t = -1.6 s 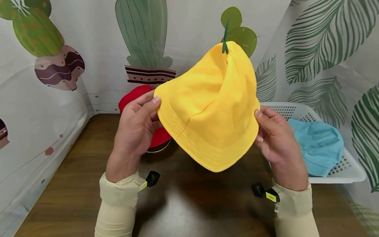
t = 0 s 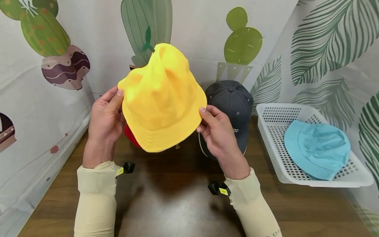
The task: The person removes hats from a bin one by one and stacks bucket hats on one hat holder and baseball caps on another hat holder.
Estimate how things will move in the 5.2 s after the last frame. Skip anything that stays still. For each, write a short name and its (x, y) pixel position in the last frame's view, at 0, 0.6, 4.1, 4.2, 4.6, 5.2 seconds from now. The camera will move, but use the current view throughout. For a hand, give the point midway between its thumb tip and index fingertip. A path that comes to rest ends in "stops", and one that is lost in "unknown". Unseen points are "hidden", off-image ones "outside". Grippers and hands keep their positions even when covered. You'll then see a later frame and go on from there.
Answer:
yellow bucket hat: (162, 99) (150, 97) (151, 116) stops
right hand: (195, 108) (179, 104) (175, 122) (175, 122) (177, 118) (174, 109)

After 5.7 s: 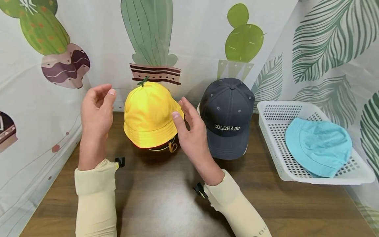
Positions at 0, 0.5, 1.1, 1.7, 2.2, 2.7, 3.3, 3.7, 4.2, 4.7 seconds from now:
left hand: (109, 89) (121, 89) (139, 98) (169, 110) (201, 124) (229, 140) (256, 156) (270, 163) (286, 173) (295, 178)
right hand: (174, 106) (190, 104) (223, 100) (261, 94) (294, 91) (320, 91) (334, 88) (330, 95) (329, 111) (329, 120)

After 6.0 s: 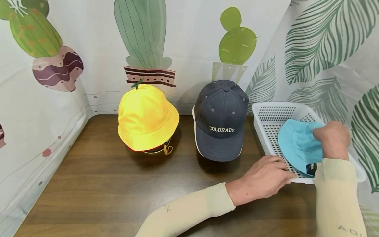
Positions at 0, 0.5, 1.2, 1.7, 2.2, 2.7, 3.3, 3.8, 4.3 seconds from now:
light blue bucket hat: (306, 145) (307, 144) (309, 143) (308, 134) (314, 123) (317, 119) (330, 119) hidden hidden

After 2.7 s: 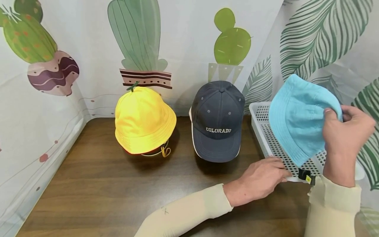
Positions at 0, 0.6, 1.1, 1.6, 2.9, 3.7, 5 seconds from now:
light blue bucket hat: (303, 118) (304, 117) (304, 115) (303, 107) (274, 115) (244, 123) (239, 117)
left hand: (282, 178) (281, 176) (282, 177) (278, 176) (235, 145) (211, 135) (213, 149)
right hand: (329, 108) (329, 110) (334, 109) (339, 110) (311, 114) (276, 111) (213, 162)

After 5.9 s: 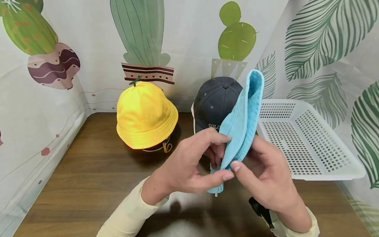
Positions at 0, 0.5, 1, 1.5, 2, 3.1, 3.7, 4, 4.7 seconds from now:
light blue bucket hat: (240, 125) (241, 124) (239, 122) (237, 115) (232, 118) (222, 106) (232, 119) (240, 125) (248, 103)
left hand: (227, 157) (221, 149) (203, 136) (178, 117) (163, 99) (145, 118) (177, 156) (186, 169) (187, 134)
right hand: (225, 152) (222, 150) (241, 145) (272, 131) (298, 123) (279, 122) (273, 107) unknown

